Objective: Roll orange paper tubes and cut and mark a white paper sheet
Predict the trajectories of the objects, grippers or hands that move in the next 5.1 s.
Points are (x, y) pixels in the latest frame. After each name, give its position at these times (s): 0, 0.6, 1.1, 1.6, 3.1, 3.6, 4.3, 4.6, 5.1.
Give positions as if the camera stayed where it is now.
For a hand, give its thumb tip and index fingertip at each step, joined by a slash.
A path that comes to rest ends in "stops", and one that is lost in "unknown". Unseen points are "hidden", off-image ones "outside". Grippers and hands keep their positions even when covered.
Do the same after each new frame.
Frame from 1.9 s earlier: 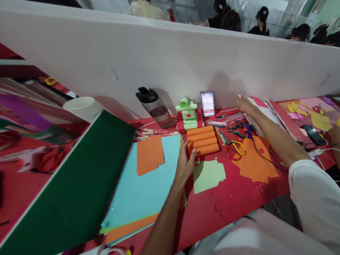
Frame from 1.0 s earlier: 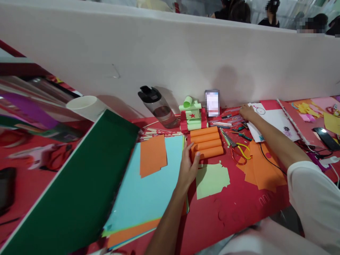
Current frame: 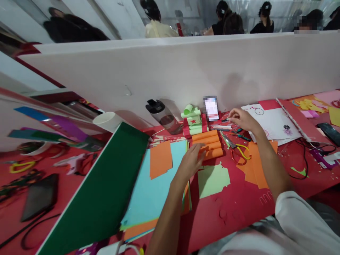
orange paper tube: (211, 154) (210, 161) stops
thin white stick: hidden hidden (221, 132) (214, 131) (206, 133) (209, 135) stops
left hand: (205, 151)/(207, 146) (206, 153)/(210, 148) (214, 145)/(213, 135) (214, 144)/(211, 132) (202, 133)/(202, 136) (200, 134)/(202, 135) (203, 136)/(205, 136) (203, 138)/(206, 137) (205, 136)/(207, 137)
right hand: (229, 119)/(229, 118) (230, 134)/(229, 137) (220, 133)/(222, 134) (213, 131)/(212, 131) (212, 131)/(212, 133) stops

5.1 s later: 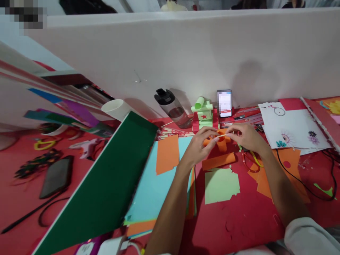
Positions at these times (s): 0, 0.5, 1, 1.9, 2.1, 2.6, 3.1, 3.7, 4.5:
teal-handled cutting pliers: hidden hidden (254, 134) (254, 134) (254, 134) (254, 134) (254, 134) (253, 127) (256, 124)
right hand: (226, 134)/(226, 137) (234, 127)/(233, 129) (253, 143)/(253, 142) (253, 139)/(251, 140) (260, 136)/(261, 132) (268, 136)/(266, 133) (256, 140)/(255, 137) (256, 134)/(257, 130) (262, 123)/(262, 125)

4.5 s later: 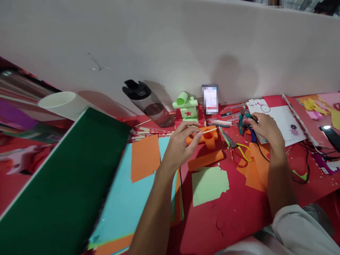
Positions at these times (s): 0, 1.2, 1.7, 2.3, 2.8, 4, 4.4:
teal-handled cutting pliers: (244, 120) (249, 114) (258, 106) (237, 122) (235, 142) (247, 140) (247, 140)
left hand: (200, 132)/(202, 135) (203, 132)/(203, 133) (206, 133)/(205, 133) stops
right hand: (249, 120)/(249, 121) (252, 114)/(246, 113) (266, 101)/(252, 111) (234, 126)/(239, 122) (232, 143)/(236, 137) (226, 131)/(221, 130) (226, 137)/(222, 135)

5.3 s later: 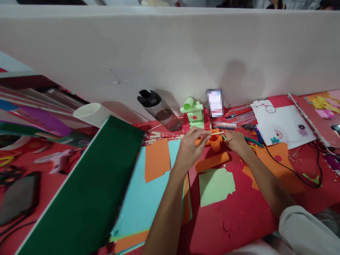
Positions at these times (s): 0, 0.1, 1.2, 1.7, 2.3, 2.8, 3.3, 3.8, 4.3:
light green pen: hidden hidden hidden hidden (226, 131) (230, 130) (236, 129) (233, 129) (233, 130)
right hand: (226, 139)/(226, 135) (226, 139)/(227, 136) (225, 135)/(224, 134) (224, 134)/(225, 134) (223, 130)/(222, 130) (228, 132)/(225, 131) (227, 135)/(229, 133) (218, 134)/(221, 136) (220, 136)/(222, 137)

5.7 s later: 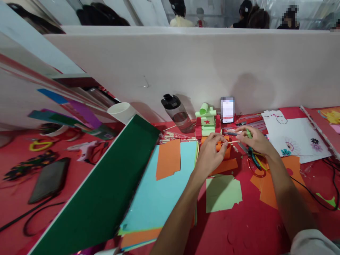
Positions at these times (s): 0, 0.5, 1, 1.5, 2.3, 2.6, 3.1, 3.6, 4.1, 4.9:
light green pen: (249, 134) (252, 141) (251, 135) (258, 130) (244, 133) stops
right hand: (235, 137)/(234, 134) (245, 132)/(238, 134) (250, 136)/(242, 123) (245, 125)/(235, 136) (234, 138)/(234, 139) stops

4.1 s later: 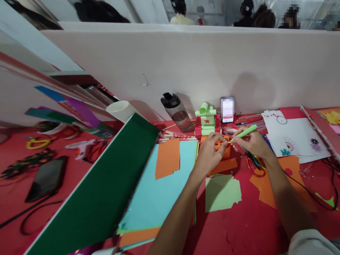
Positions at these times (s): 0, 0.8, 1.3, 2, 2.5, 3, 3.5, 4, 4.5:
thin white stick: (232, 142) (231, 142) (231, 142) (231, 142) (230, 139) (235, 136) (227, 142) stops
light green pen: (244, 133) (245, 133) (245, 133) (249, 131) (250, 138) (254, 135) (246, 141) stops
left hand: (225, 141)/(226, 144) (224, 142)/(225, 144) (225, 142)/(226, 144) (225, 142)/(226, 144) (230, 144)/(228, 136) (228, 150)/(229, 137) stops
right hand: (233, 138)/(234, 139) (234, 138)/(234, 139) (234, 138)/(233, 140) (237, 132)/(233, 133) (237, 138)/(235, 136) (243, 135)/(240, 132) (233, 140)/(231, 138) stops

